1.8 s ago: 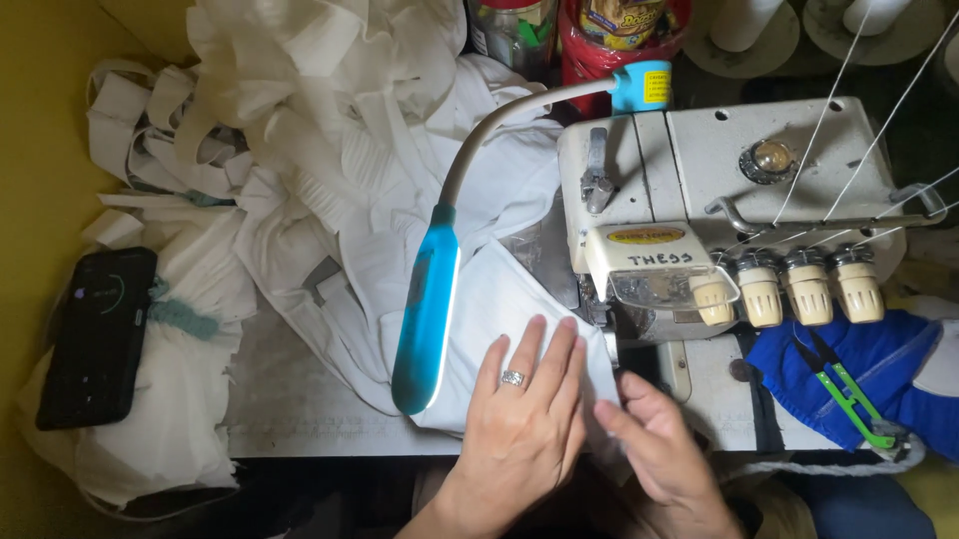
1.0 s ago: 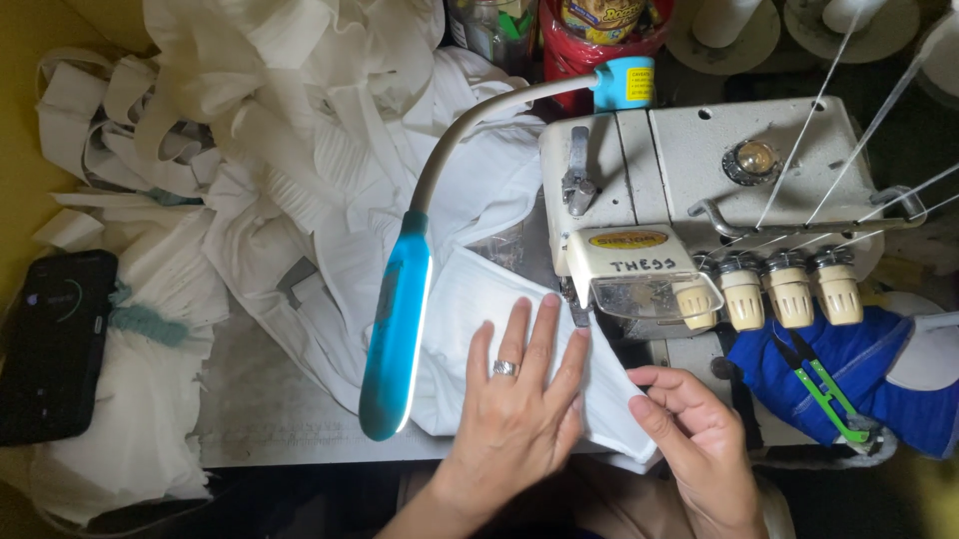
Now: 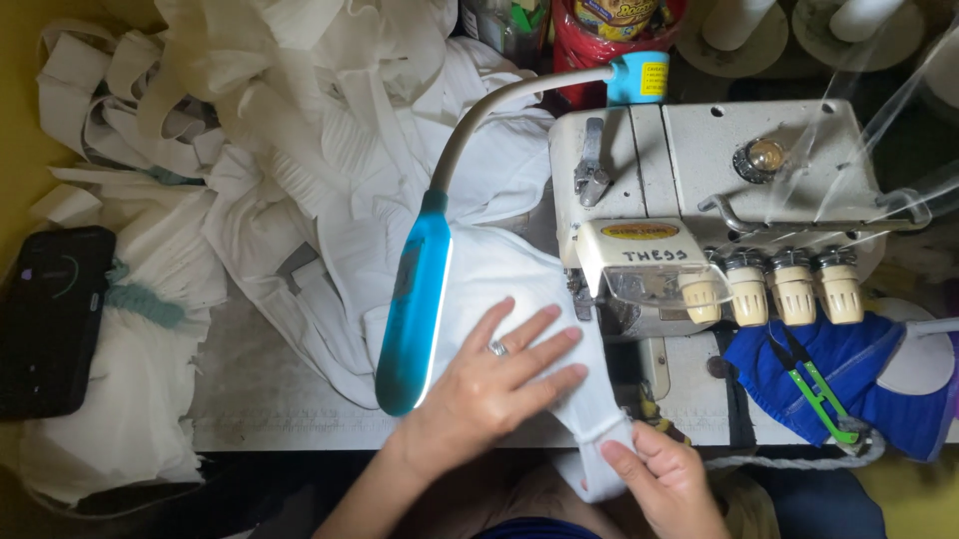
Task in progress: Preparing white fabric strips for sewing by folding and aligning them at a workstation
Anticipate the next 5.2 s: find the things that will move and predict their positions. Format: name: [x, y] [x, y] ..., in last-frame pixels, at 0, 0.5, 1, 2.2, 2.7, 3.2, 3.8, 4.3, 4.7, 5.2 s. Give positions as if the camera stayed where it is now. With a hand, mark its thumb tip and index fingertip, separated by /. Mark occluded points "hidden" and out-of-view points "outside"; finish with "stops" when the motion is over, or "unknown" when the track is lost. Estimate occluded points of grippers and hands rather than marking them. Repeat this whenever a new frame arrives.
white fabric garment piece with long strap: [517, 299] [522, 249] [507, 267] [498, 269] [507, 270] [506, 223] [495, 151] [495, 202] [485, 203] [487, 199]
left hand: [558, 375]/[578, 370] [503, 273]/[554, 273] [528, 415]/[531, 381] [572, 538]/[584, 536] [599, 443]/[576, 370] [547, 329]/[542, 249] [515, 187]/[498, 141] outside/[584, 511] outside/[568, 538] outside
right hand: [607, 445]/[591, 450] [580, 393]/[584, 413] [564, 468]/[567, 447] outside/[585, 511] outside [559, 473]/[595, 499] [562, 386]/[578, 398] [591, 490]/[576, 475] [583, 514]/[574, 471] outside/[598, 493]

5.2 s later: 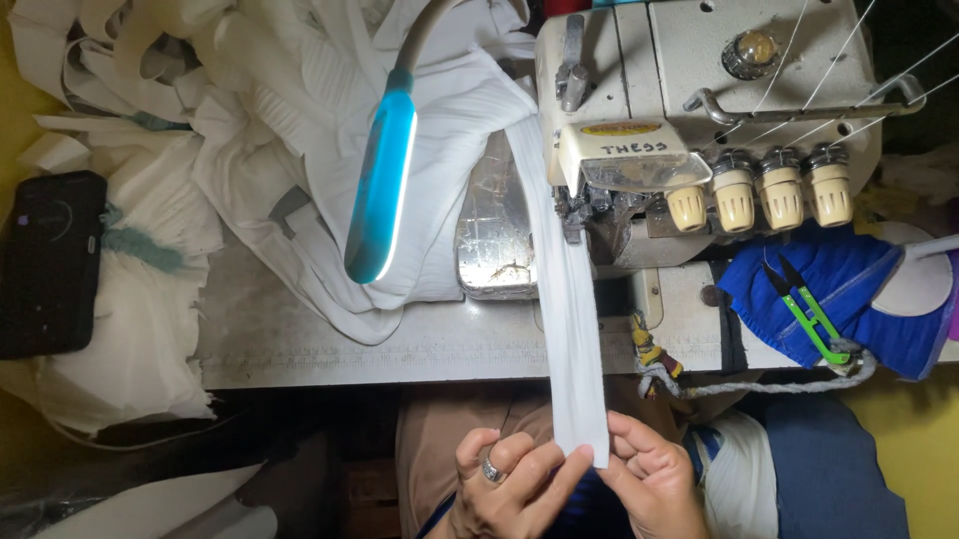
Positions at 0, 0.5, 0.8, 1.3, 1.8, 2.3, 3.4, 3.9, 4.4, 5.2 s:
white fabric garment piece with long strap: [472, 120] [473, 110] [476, 112] [463, 113] [423, 112] [420, 100] [309, 326] hidden hidden [290, 274]
white fabric garment piece with long strap: [740, 472] [740, 472] [740, 472] [740, 472] [740, 472] [740, 472] [740, 472] [740, 472] [771, 497] [634, 437]
left hand: [565, 462]/[584, 447] [575, 425]/[565, 380] [559, 342]/[550, 293] [543, 278]/[531, 208] [531, 202]/[492, 137] [422, 115]/[398, 47] [191, 353]/[167, 328] unknown
right hand: [593, 454]/[590, 414] [583, 435]/[597, 415] [565, 393]/[572, 373] [562, 304]/[562, 275] [591, 303]/[586, 278] [665, 330]/[656, 313] [870, 360]/[897, 348] [729, 493]/[743, 471] [780, 522]/outside [798, 402]/[726, 353]

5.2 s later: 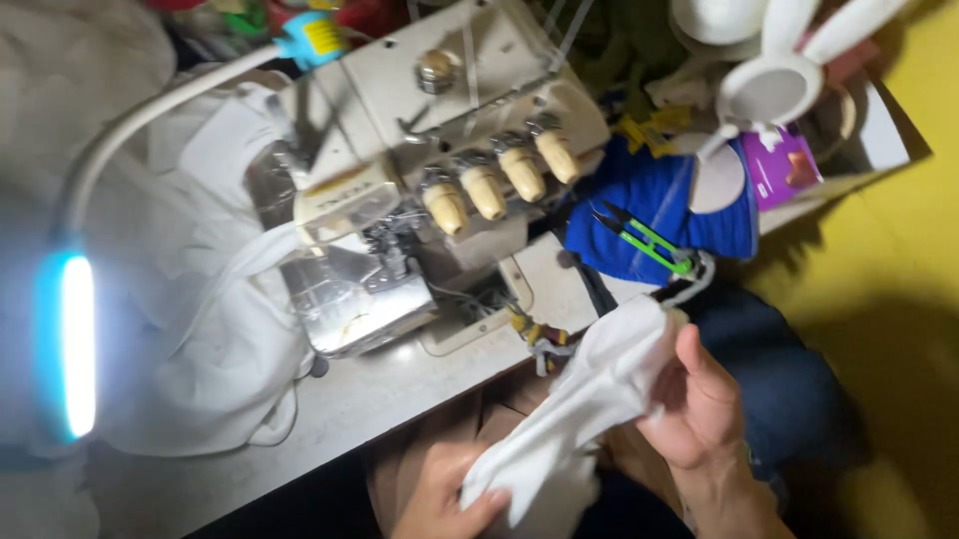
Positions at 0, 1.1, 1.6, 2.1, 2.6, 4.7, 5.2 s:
white fabric garment piece with long strap: [577, 412] [456, 450] [429, 472] [435, 457] [426, 438] [478, 402] [498, 407]
left hand: [516, 492]/[489, 492] [488, 476]/[484, 395] [451, 471]/[454, 403] [390, 432]/[418, 396] [190, 282]/[234, 244] [421, 332]/[427, 301] [444, 331]/[434, 271]
right hand: [695, 329]/[629, 307] [534, 401]/[539, 373] [473, 426]/[476, 423] [427, 446]/[421, 392] [433, 414]/[434, 397] unknown

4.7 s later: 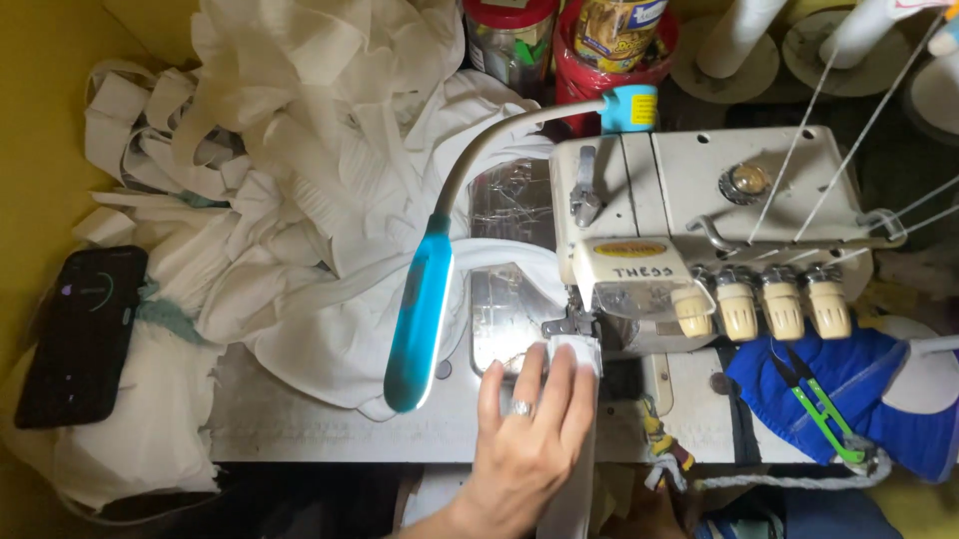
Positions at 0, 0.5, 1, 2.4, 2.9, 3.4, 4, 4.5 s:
white fabric garment piece with long strap: [562, 472] [577, 473] [566, 469] [573, 522] outside [580, 468] [547, 392] [503, 344]
left hand: [575, 402]/[587, 371] [580, 401]/[595, 340] [561, 335]/[549, 296] outside outside [534, 473]/[535, 432] [530, 361]/[532, 317] [515, 281]/[520, 244]

